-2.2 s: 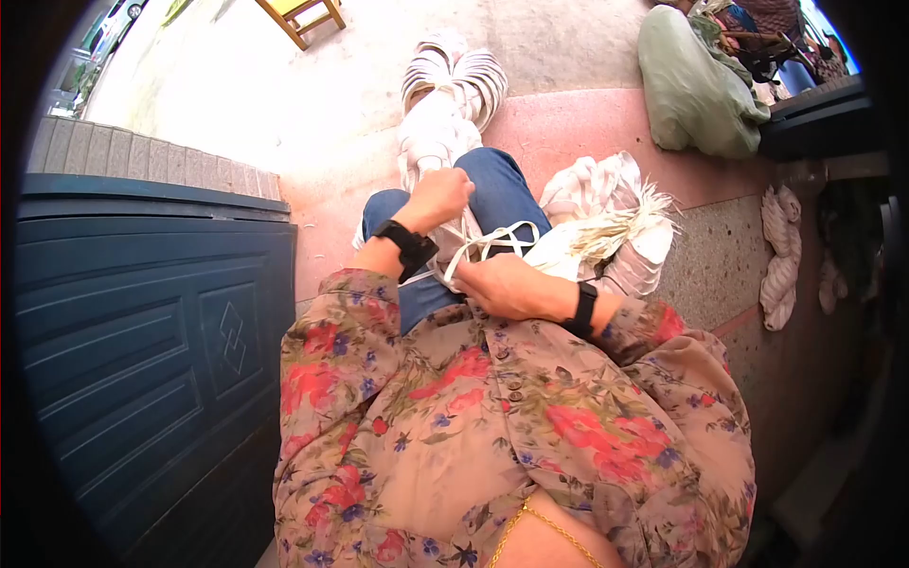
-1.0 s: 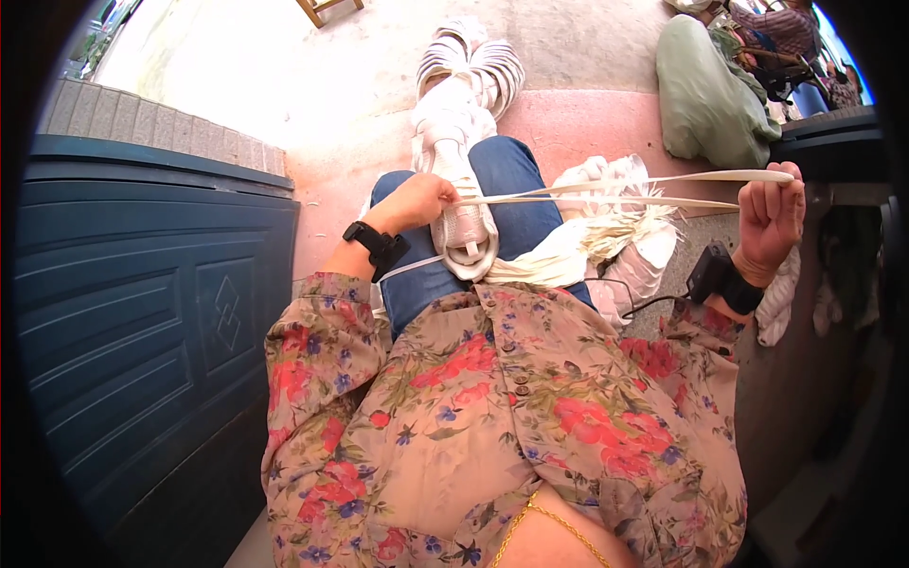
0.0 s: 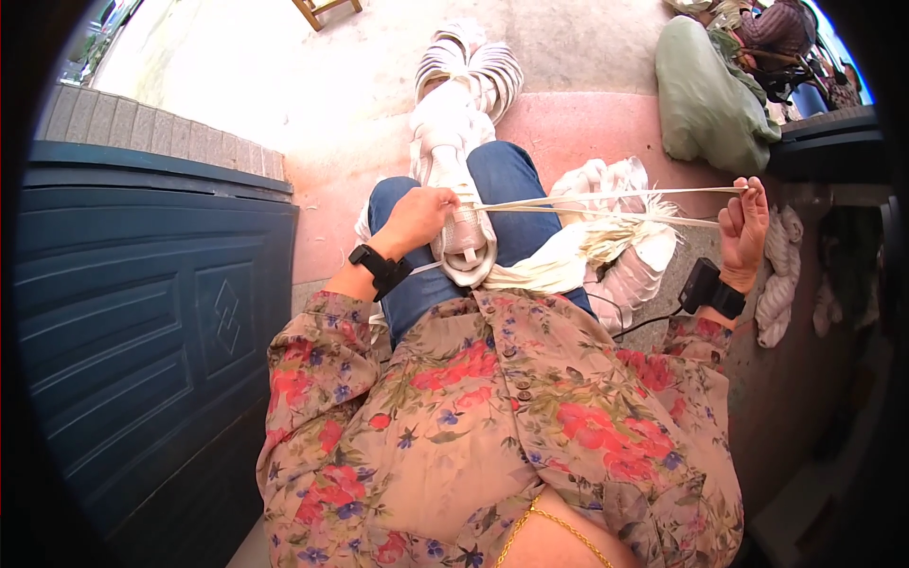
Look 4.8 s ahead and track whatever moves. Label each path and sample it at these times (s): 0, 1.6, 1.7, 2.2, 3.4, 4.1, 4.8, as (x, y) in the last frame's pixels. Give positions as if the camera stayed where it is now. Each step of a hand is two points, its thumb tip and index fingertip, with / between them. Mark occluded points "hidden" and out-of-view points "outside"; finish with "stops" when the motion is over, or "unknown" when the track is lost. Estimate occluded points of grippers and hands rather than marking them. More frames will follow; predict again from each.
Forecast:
flat white shoelace: (554, 203) (483, 209) (406, 238) (301, 230) (452, 196) (466, 204) (456, 192)
left hand: (449, 205)/(451, 202) (382, 102)/(414, 122) (238, 90)/(268, 97) (155, 183)/(181, 172) (278, 202)/(284, 201) (434, 222)/(434, 220) (449, 211)/(454, 198)
right hand: (755, 190)/(747, 180) (425, 245)/(412, 220) (424, 250)/(406, 227) (326, 248)/(320, 217) (756, 123)/(749, 109) (506, 201)/(508, 219) (479, 204)/(469, 191)

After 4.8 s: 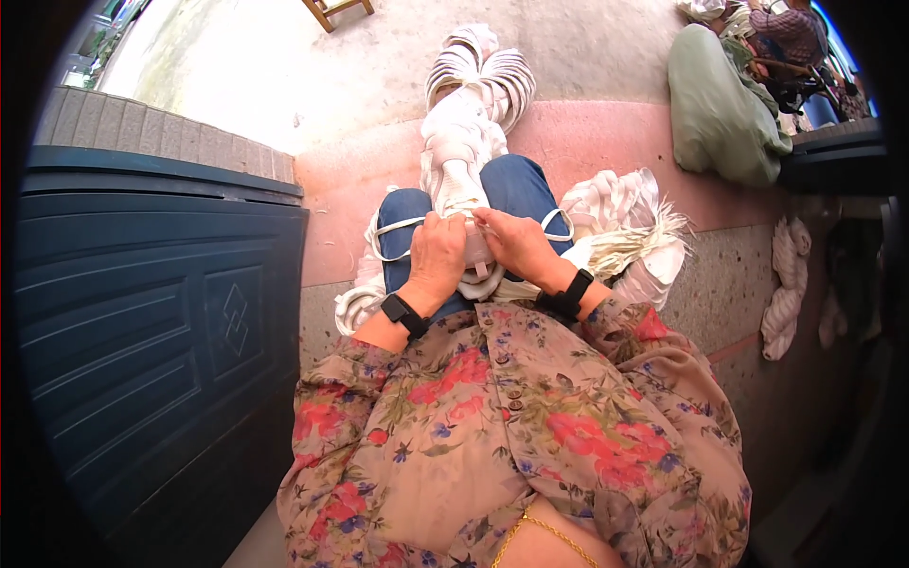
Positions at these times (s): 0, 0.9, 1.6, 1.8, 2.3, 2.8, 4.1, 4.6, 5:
flat white shoelace: (466, 214) (482, 195) (438, 210) (445, 211) (463, 218) (458, 215) (464, 226) (464, 217) (458, 225)
left hand: (459, 234)/(464, 221) (485, 224)/(481, 218) (247, 141)/(259, 135) (272, 124)/(279, 116) (440, 246)/(439, 238) (452, 239)/(448, 232) (383, 238)/(382, 234) (445, 230)/(441, 226) (424, 265)/(421, 267)
right hand: (489, 227)/(479, 213) (503, 167)/(490, 154) (484, 222)/(483, 224) (477, 227)/(475, 225) (477, 224)/(468, 211) (474, 223)/(466, 210) (625, 148)/(623, 137) (489, 209)/(489, 207) (482, 221)/(469, 211)

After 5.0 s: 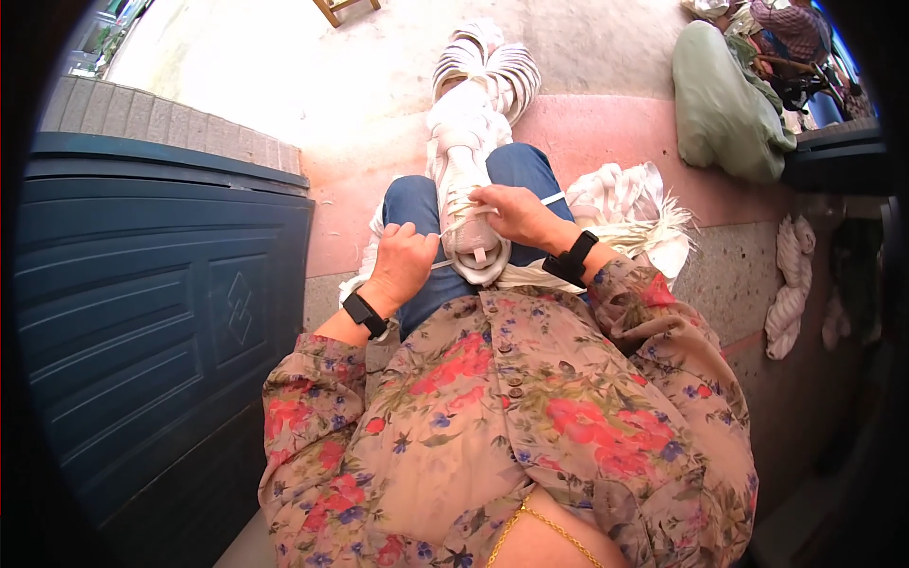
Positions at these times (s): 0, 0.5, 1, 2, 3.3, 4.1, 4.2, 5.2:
left hand: (430, 250)/(427, 252) (438, 232)/(435, 226) (443, 242)/(441, 248) (364, 233)/(356, 223) (440, 240)/(443, 238) (440, 224)/(441, 226) (439, 227)/(440, 226) (423, 201)/(425, 196)
right hand: (489, 207)/(476, 197) (482, 218)/(464, 201) (482, 202)/(466, 187) (554, 186)/(568, 166) (512, 220)/(513, 218) (499, 213)/(506, 212) (499, 214)/(509, 214) (504, 220)/(500, 214)

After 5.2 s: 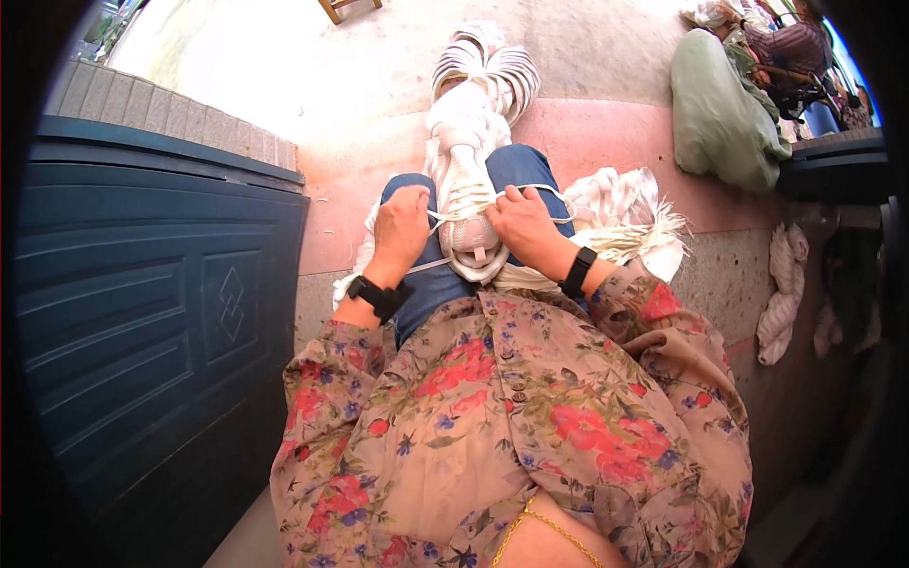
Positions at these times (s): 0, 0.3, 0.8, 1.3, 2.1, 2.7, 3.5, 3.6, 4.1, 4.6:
flat white shoelace: (466, 212) (469, 210) (466, 209) (469, 206) (481, 209) (471, 193) (467, 211) stops
left hand: (425, 201)/(426, 196) (428, 214)/(439, 202) (435, 212)/(434, 211) (443, 219)/(440, 221) (431, 216)/(427, 216) (407, 185)/(425, 195) (436, 243)/(437, 248) (433, 242)/(434, 249) (446, 237)/(447, 234) (449, 242)/(439, 241)
right hand: (505, 222)/(501, 216) (509, 188)/(505, 187) (492, 207)/(499, 225) (459, 227)/(456, 229) (642, 193)/(613, 209) (610, 82)/(591, 81) (516, 228)/(512, 227) (513, 230)/(510, 230) (503, 224)/(511, 226) (505, 229)/(516, 233)

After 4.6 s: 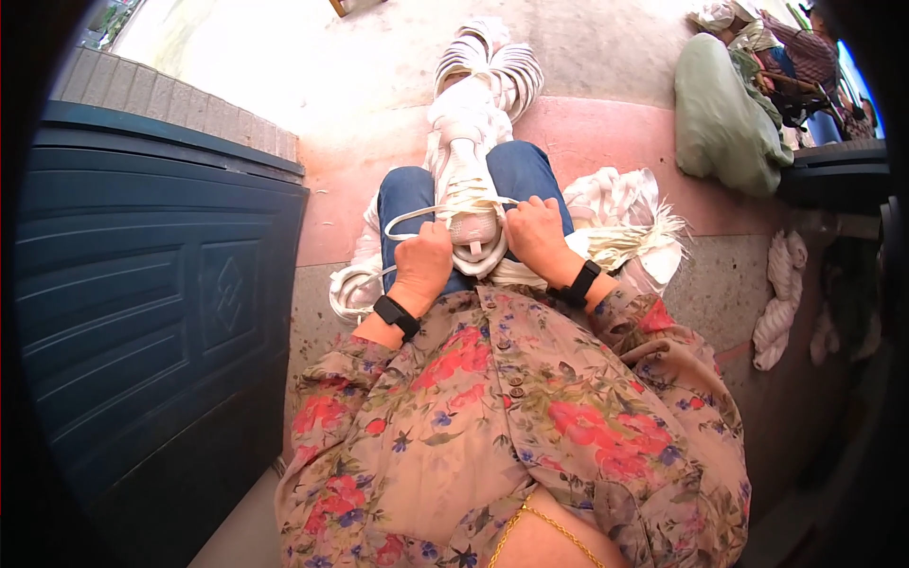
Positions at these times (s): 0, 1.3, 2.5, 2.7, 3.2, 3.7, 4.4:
stacked bundle of white shoe uppers: (467, 177) (464, 182) (475, 159) (483, 157) (466, 163) (276, 255) outside
left hand: (449, 236)/(439, 235) (342, 228)/(344, 222) (413, 270)/(392, 257) (415, 265)/(403, 260) (390, 225)/(383, 234) (245, 290)/(254, 297) outside
right hand: (506, 225)/(517, 229) (564, 183)/(559, 186) (511, 164)/(503, 167) (520, 152)/(509, 164) (524, 136)/(513, 148) (305, 109)/(303, 130) outside

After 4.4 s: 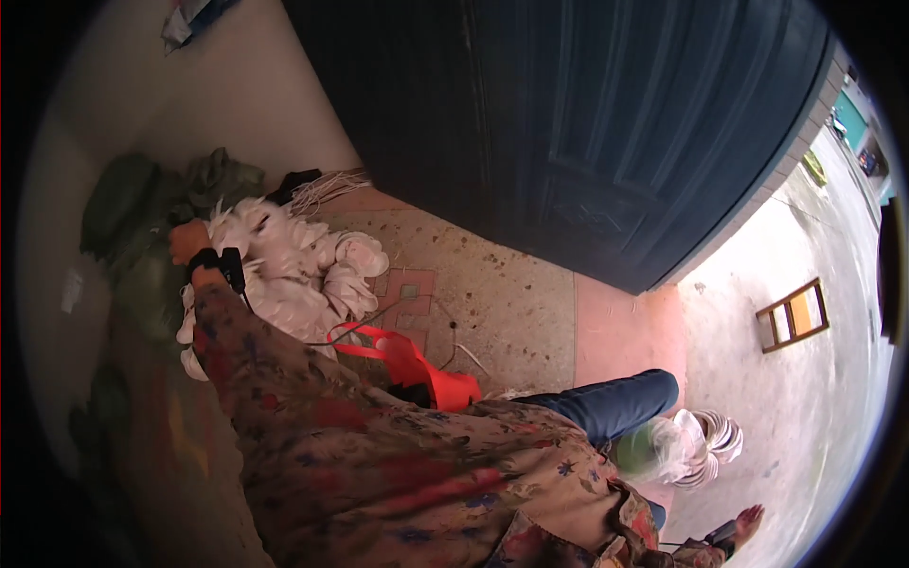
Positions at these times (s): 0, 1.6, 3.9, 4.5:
fanned bundle of white shoe uppers: (699, 446) (701, 442) (738, 457) (684, 410)
left hand: (192, 222)/(182, 229) (641, 419)/(642, 416) (694, 418)/(708, 384) (627, 397)/(626, 395)
right hand: (764, 508)/(763, 501) (672, 461)/(669, 460) unknown

